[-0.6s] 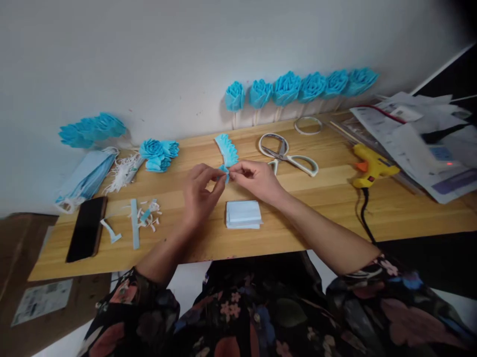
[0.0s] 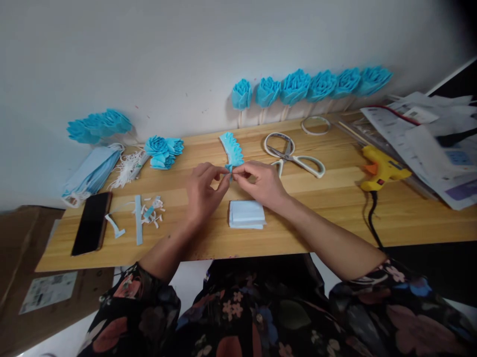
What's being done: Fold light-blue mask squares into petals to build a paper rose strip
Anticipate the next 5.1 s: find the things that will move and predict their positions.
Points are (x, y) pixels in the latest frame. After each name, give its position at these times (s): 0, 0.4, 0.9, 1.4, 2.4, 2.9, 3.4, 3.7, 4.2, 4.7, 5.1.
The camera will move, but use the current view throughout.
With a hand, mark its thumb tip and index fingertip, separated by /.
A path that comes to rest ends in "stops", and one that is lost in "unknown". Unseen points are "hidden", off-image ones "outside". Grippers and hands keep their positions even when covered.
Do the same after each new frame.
small folded blue petal: (230, 171) (229, 170) (231, 170) (231, 167) (238, 184) (253, 135) (245, 136) (241, 140) (251, 134) hidden hidden
strip of blue petals: (233, 149) (233, 149) (233, 149) (233, 149) (233, 149) (233, 149) (233, 149) (234, 150) (238, 146) (251, 159) (255, 153)
left hand: (227, 174)/(228, 176) (228, 174)/(228, 176) (195, 175)/(197, 180) unknown
right hand: (235, 174)/(233, 179) (236, 174)/(233, 179) (239, 167)/(238, 171) (239, 165)/(239, 169) (240, 176)/(240, 178) (255, 132)/(261, 136) (248, 133)/(253, 139) (245, 136)/(250, 142) (259, 130)/(258, 132) (251, 141)/(248, 143) (253, 135)/(253, 140)

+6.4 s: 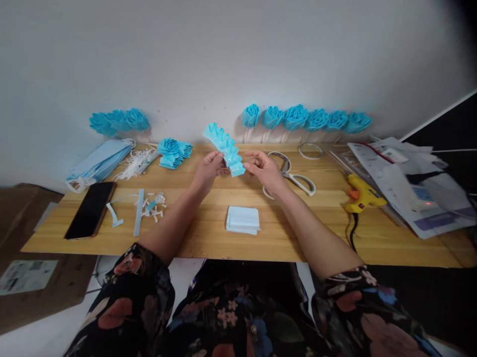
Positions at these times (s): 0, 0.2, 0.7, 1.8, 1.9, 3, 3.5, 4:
left hand: (228, 151)/(226, 158) (228, 151)/(227, 158) (230, 151)/(228, 158) (236, 165)/(231, 159) (236, 165)/(232, 159) (238, 167)/(232, 162) (238, 169)/(233, 161) (235, 163)/(226, 159)
right hand: (242, 164)/(243, 156) (243, 162)/(242, 152) (244, 162)/(241, 158) (247, 157)/(244, 163) (247, 157)/(243, 164) (245, 162)/(246, 169) (245, 164)/(249, 171) (241, 168)/(239, 165)

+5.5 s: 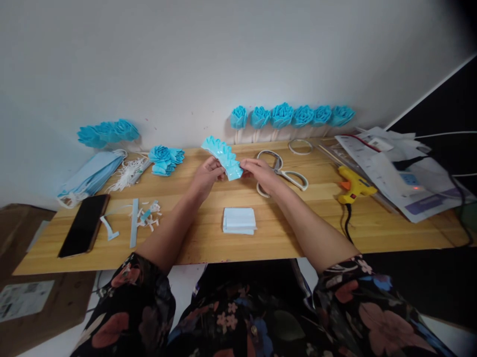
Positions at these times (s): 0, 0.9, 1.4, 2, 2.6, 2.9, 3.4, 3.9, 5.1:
white-handled scissors: (282, 175) (282, 175) (282, 175) (280, 181) (303, 183) stops
thin white tape roll: (270, 161) (270, 161) (270, 161) (270, 161) (270, 161) (268, 165) (245, 174) (245, 166) (245, 172)
right hand: (238, 164)/(239, 170) (236, 166)/(242, 172) (265, 147)/(263, 144) (266, 186)/(275, 164) (304, 191)/(302, 171) (280, 178)/(274, 166) (253, 172)/(253, 178) (264, 155)/(260, 168) (260, 159)/(261, 175)

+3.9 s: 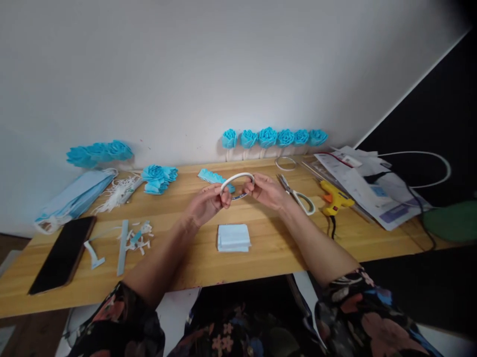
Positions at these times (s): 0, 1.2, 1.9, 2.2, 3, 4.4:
white-handled scissors: (294, 196) (294, 196) (294, 196) (294, 196) (291, 196) (249, 215)
right hand: (254, 175)/(251, 186) (251, 179)/(253, 192) (250, 182)/(249, 194) (248, 182)/(249, 194) (289, 194)/(286, 189) (259, 217)/(230, 217)

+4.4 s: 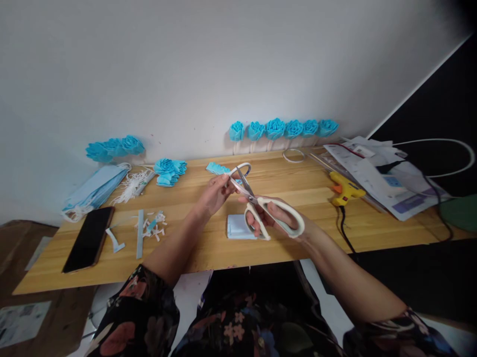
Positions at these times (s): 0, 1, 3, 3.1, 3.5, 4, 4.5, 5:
white-handled scissors: (259, 203) (257, 202) (255, 206) (254, 205) (254, 201) (259, 200) (236, 217) (269, 206)
thin white tape roll: (238, 174) (245, 174) (243, 178) (244, 178) (247, 179) (256, 182) (244, 173) (236, 171)
left hand: (228, 172)/(238, 179) (237, 180)/(238, 190) (233, 174)/(235, 190) unknown
right hand: (269, 203)/(240, 205) (260, 199)/(241, 201) (262, 204)/(237, 208) (262, 204)/(237, 207) (262, 199)/(235, 202) (268, 198)/(241, 202) (248, 223)/(226, 220) (278, 209)/(253, 209)

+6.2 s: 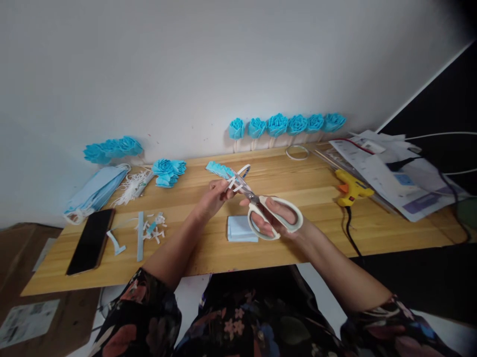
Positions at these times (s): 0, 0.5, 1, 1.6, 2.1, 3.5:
white-handled scissors: (258, 201) (256, 203) (262, 205) (256, 223) (265, 216) (256, 205)
left hand: (227, 180)/(229, 196) (226, 180)/(226, 196) (234, 186)/(237, 191) (228, 176)/(228, 187) (222, 170)/(221, 194) (233, 187)/(237, 197)
right hand: (267, 199)/(242, 207) (266, 200)/(242, 208) (272, 200)/(251, 213) (264, 244)/(237, 224) (272, 220)/(247, 217) (267, 206)/(239, 207)

